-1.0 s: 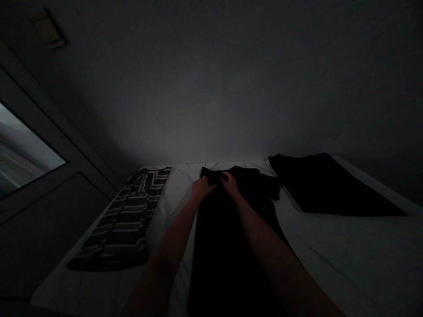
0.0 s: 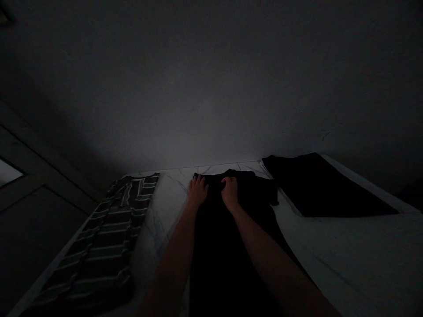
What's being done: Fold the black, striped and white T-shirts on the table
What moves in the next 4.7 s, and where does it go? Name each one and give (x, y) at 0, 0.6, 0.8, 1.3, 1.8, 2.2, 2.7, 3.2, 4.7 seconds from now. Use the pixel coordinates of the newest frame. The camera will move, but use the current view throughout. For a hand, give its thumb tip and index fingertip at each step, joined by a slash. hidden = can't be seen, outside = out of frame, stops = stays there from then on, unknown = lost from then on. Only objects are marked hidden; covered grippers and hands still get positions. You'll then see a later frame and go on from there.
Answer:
black T-shirt: (226, 229) (231, 237) (231, 237) (231, 237) (225, 230) (223, 225) (226, 246) (224, 239) (228, 242)
left hand: (206, 186)/(204, 179) (206, 186)/(205, 177) (210, 185)/(207, 175) (234, 184)/(232, 180) (278, 190)/(274, 184) (273, 182)/(271, 180) unknown
right hand: (226, 188)/(221, 182) (207, 193)/(205, 186) (218, 209)/(217, 196) (284, 257)/(279, 237) (302, 279)/(298, 276) (303, 284)/(297, 279) (275, 310)/(251, 280) (252, 282)/(242, 271) outside/(248, 293)

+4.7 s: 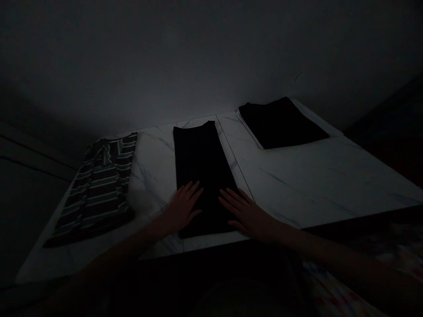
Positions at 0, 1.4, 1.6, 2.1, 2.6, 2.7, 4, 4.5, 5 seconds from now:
black T-shirt: (204, 174) (211, 201) (209, 187) (207, 182) (209, 186) (209, 186) (236, 150) (276, 123) (278, 122)
left hand: (200, 208)/(203, 188) (190, 237)/(196, 226) (178, 168)/(178, 166) (174, 162)/(173, 157) (201, 172)/(197, 160) (201, 177)/(198, 163) (225, 142)/(222, 125) (265, 125)/(255, 116) (264, 132)/(255, 119)
right hand: (228, 222)/(217, 199) (249, 204)/(239, 203) (221, 152)/(220, 154) (221, 148)/(222, 146) (204, 165)/(205, 152) (205, 170)/(205, 154) (256, 129)/(253, 125) (288, 111)/(290, 107) (295, 120)/(292, 116)

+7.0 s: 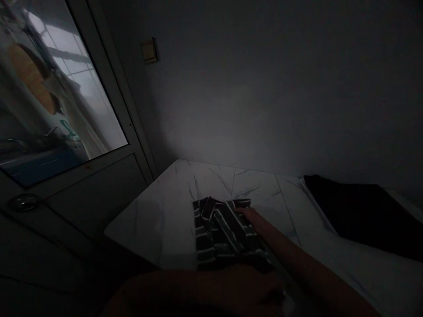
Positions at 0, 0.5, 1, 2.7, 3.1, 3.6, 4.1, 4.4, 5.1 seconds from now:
striped T-shirt: hidden (267, 244) (273, 234) (222, 229) (259, 243) (258, 244) (258, 243) (257, 244) (252, 237)
left hand: outside/(280, 304) (268, 183)/(272, 175) (263, 172)/(257, 174) unknown

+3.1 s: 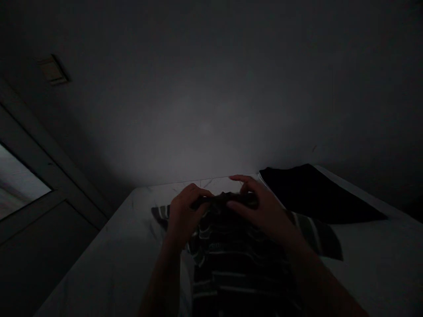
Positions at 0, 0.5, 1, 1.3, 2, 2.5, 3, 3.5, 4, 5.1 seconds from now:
striped T-shirt: (238, 269) (238, 271) (237, 269) (236, 271) (231, 262) (215, 259) (217, 262) hidden (186, 119) (191, 169)
left hand: (206, 197)/(211, 198) (210, 201)/(211, 203) (201, 199)/(208, 197) (194, 204)/(201, 204) (179, 187)/(171, 190) (166, 184)/(157, 186) (166, 182)/(155, 183) (81, 14)/(88, 26) (117, 57)/(120, 66) (147, 125)/(149, 137)
right hand: (232, 198)/(232, 181) (242, 198)/(236, 201) (238, 202)/(235, 210) (233, 205)/(235, 218) (236, 202)/(237, 195) (259, 201)/(263, 199) (259, 206)/(263, 201) outside/(264, 11) (265, 28)/(261, 44) unknown

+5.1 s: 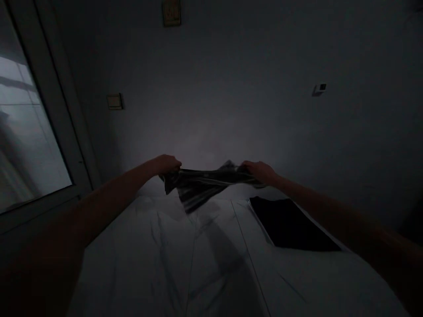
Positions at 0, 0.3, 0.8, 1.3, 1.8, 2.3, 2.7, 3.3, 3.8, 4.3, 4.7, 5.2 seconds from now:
striped T-shirt: (206, 183) (204, 199) (208, 187) (225, 257) (203, 272) (203, 255) (203, 261) stops
left hand: (181, 152)/(180, 159) (177, 154)/(175, 157) (177, 150)/(174, 156) (161, 159)/(157, 167) (181, 210)/(178, 211) (183, 206)/(182, 206) (202, 221)/(201, 212) (194, 230)/(192, 219) outside/(194, 298) (204, 296)/(210, 291) (251, 258)/(252, 245) (252, 261)/(253, 244)

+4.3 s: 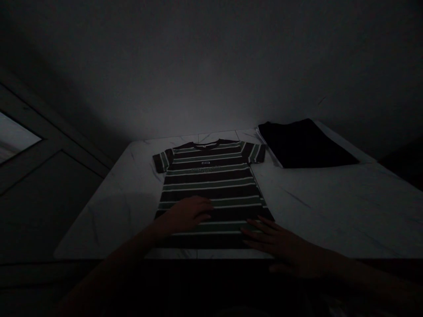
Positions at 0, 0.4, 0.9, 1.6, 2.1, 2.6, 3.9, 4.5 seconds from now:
left hand: (209, 216)/(216, 211) (255, 180)/(257, 170) (256, 182)/(258, 169) (153, 157)/(149, 157) (152, 159)/(148, 156) (173, 162)/(174, 154) (259, 160)/(252, 150) (236, 163)/(234, 156)
right hand: (269, 271)/(244, 244) (281, 247)/(266, 232) (266, 232)/(258, 230) (173, 157)/(174, 150) (170, 158)/(173, 150) (186, 156)/(190, 149) unknown

